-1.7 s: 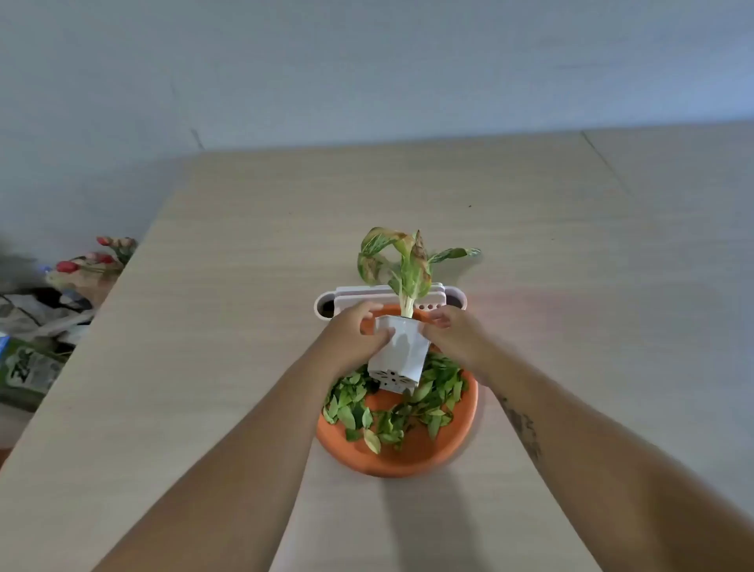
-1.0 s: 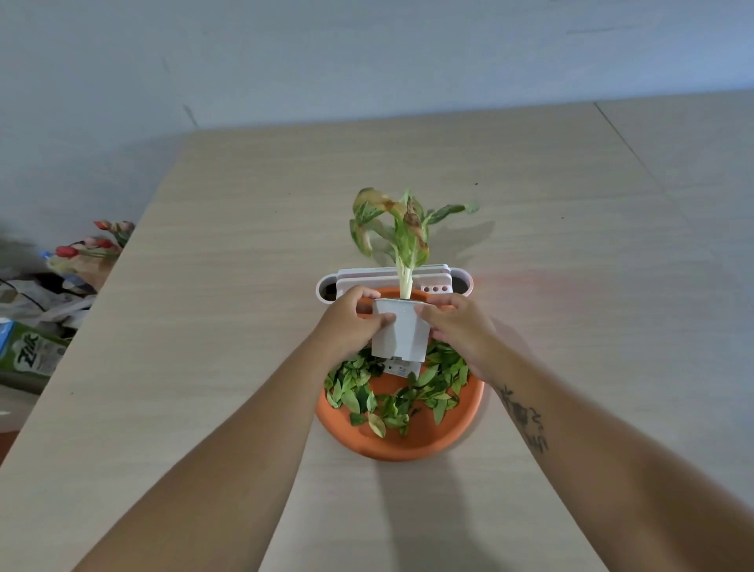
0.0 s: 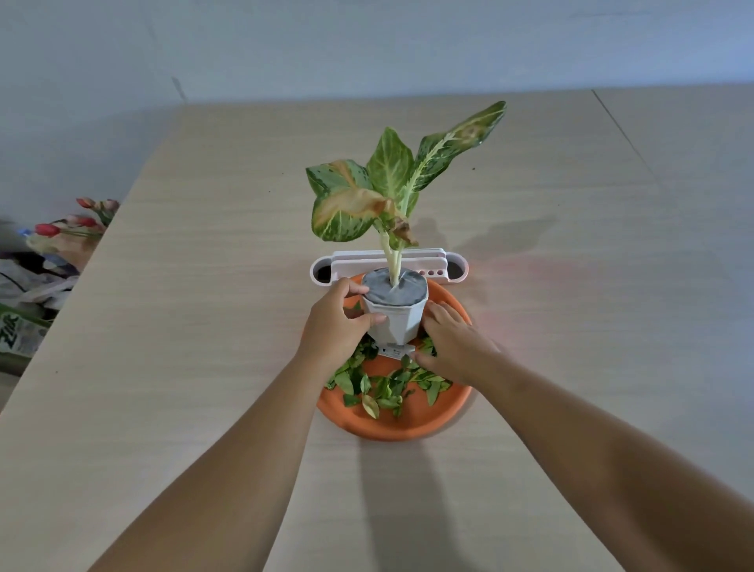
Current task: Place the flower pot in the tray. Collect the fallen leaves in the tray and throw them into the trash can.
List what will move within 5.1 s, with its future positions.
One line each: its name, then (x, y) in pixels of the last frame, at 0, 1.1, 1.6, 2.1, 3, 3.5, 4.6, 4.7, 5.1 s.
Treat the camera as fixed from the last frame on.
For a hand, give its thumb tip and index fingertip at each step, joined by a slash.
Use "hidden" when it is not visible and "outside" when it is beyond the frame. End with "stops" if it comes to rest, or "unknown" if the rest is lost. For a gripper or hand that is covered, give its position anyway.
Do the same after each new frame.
leafy plant in white pot: (395, 302) (398, 300) (407, 295) (409, 295) (416, 298) (402, 299) (394, 319) stops
pile of loose green leaves: (389, 383) (396, 397) (405, 399) (405, 398) (410, 400) (413, 397) (396, 390) stops
left hand: (384, 313)/(369, 291) (381, 344)/(363, 305) (381, 392)/(377, 357) (393, 363)/(379, 323) (391, 355)/(377, 325) (387, 389)/(382, 366) (385, 407)/(380, 362) (379, 396)/(384, 368) (373, 397)/(383, 372)
right hand: (412, 353)/(418, 314) (410, 308)/(412, 285) (424, 303)/(430, 283) (426, 301)/(430, 282) (434, 303)/(439, 284) (416, 308)/(419, 286) (415, 415)/(408, 362) (414, 408)/(399, 374) (416, 399)/(399, 376)

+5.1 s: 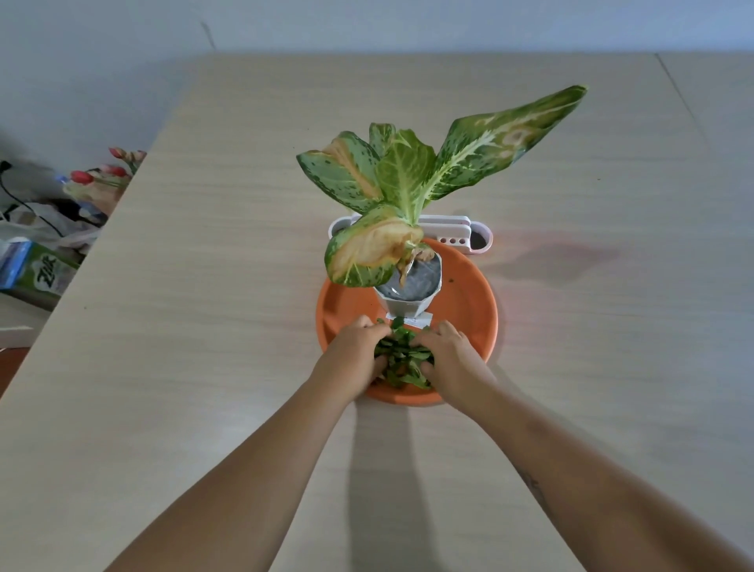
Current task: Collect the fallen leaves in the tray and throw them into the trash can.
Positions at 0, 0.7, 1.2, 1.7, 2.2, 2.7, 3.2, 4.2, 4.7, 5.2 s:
pile of loose green leaves: (403, 355) (407, 348) (387, 354) stops
handful of green leaves: hidden hidden (346, 340) (172, 417) outside outside outside outside outside hidden
handful of green leaves: hidden hidden (409, 343) (240, 410) outside outside outside outside outside hidden
left hand: (383, 358)/(394, 335) (378, 332)/(377, 323) (341, 346)/(345, 337) (166, 421)/(170, 412) outside outside outside outside outside outside
right hand: (426, 364)/(410, 340) (436, 329)/(427, 325) (408, 342)/(398, 332) (239, 405)/(228, 398) outside outside outside outside outside (81, 512)/(66, 513)

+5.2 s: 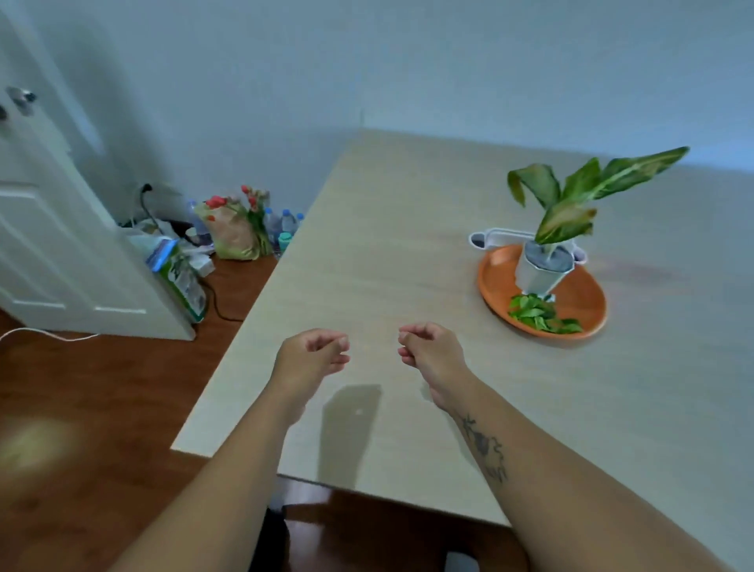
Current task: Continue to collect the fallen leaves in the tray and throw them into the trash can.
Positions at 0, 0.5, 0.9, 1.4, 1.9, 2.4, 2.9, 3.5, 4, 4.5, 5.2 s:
handful of green leaves: hidden hidden hidden hidden hidden (538, 277) (530, 288) (376, 316) (158, 450) (102, 556) (178, 571)
handful of green leaves: hidden hidden hidden hidden hidden (577, 292) (573, 289) (418, 297) (204, 397) (135, 496) (201, 533)
left hand: (344, 343)/(347, 343) (510, 302)/(504, 295) (548, 315)/(539, 280) (540, 322)/(535, 307) (537, 318)/(537, 310) (547, 284)/(546, 278) (536, 287)/(535, 282) (380, 313)/(381, 307) (160, 447)/(162, 439) (103, 549)/(105, 544) (169, 568)/(169, 570)
right hand: (404, 338)/(401, 334) (561, 316)/(553, 311) (571, 324)/(571, 296) (560, 329)/(551, 304) (564, 328)/(554, 317) (579, 294)/(576, 288) (575, 285)/(568, 281) (417, 299)/(415, 295) (204, 398)/(196, 397) (133, 498)/(128, 498) (199, 530)/(198, 524)

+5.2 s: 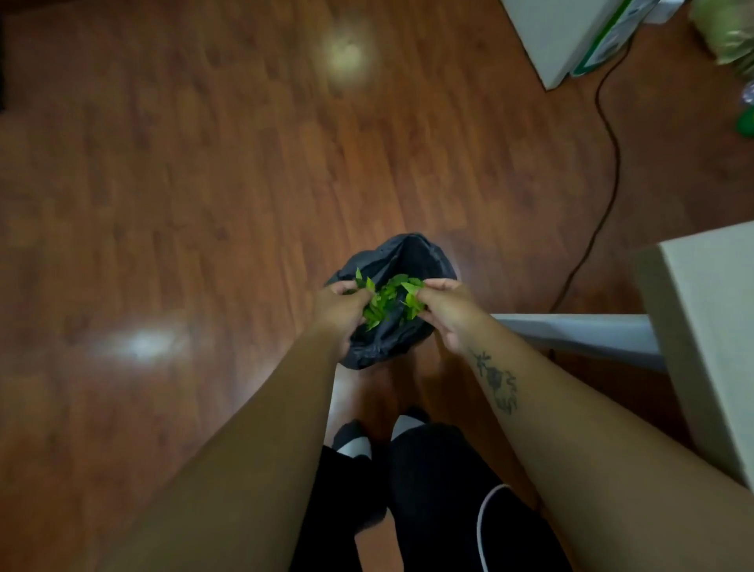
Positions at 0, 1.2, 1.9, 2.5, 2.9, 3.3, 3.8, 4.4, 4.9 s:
left hand: (372, 291)/(368, 288) outside unknown
right hand: (415, 294)/(417, 286) outside unknown

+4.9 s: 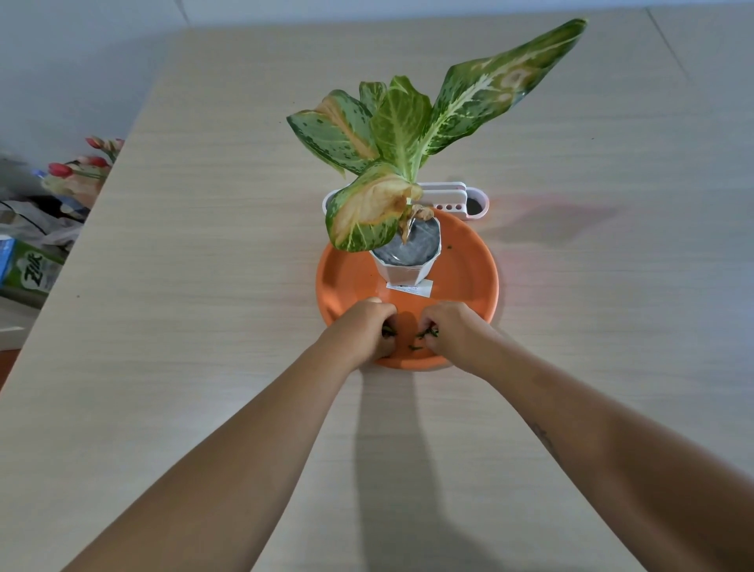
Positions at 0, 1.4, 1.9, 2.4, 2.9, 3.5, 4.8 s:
small bunch of leaf scraps: (388, 330) (322, 322) (78, 466) outside outside outside hidden
small bunch of leaf scraps: (431, 330) (388, 322) (128, 441) outside outside outside hidden
left hand: (389, 341)/(391, 331) (328, 322)/(326, 315) (80, 464)/(81, 454) outside outside outside outside
right hand: (427, 335)/(424, 330) (380, 312)/(378, 305) (123, 436)/(116, 435) outside outside outside outside

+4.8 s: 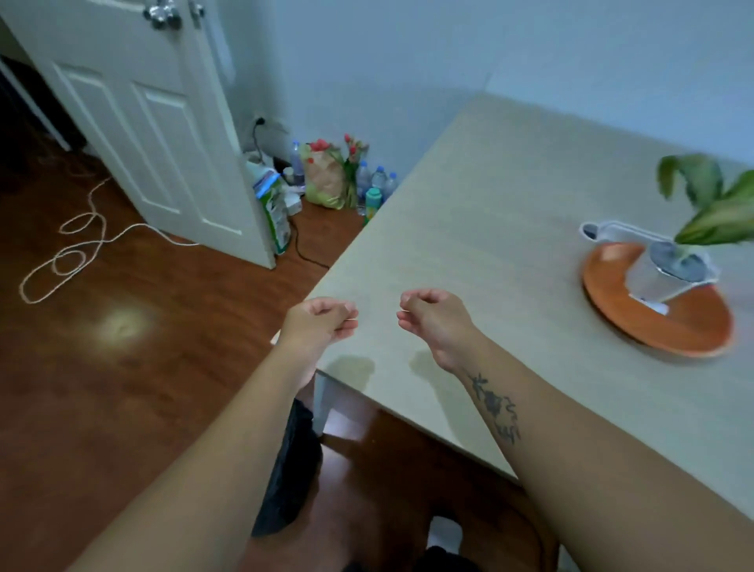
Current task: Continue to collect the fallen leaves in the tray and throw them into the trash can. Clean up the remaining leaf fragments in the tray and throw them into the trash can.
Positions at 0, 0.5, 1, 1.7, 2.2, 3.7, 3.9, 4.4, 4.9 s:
leafy plant in white pot: (666, 269) (666, 269) (666, 269) (666, 269) (670, 276) (620, 243) (630, 251) (639, 248) (643, 246)
left hand: (351, 307)/(352, 310) (568, 309)/(567, 307) (648, 325)/(640, 318) (651, 329)/(655, 326) (700, 296)/(652, 256) (659, 253)/(618, 225) (666, 263)/(629, 232) (678, 261)/(639, 230) (682, 262)/(648, 229)
right hand: (405, 301)/(402, 300) (628, 332)/(628, 330) (689, 340)/(684, 339) (688, 333)/(687, 334) (707, 330)/(704, 329) (653, 285)/(648, 269) (676, 325)/(660, 305) (670, 317)/(660, 306) (669, 294)/(664, 281)

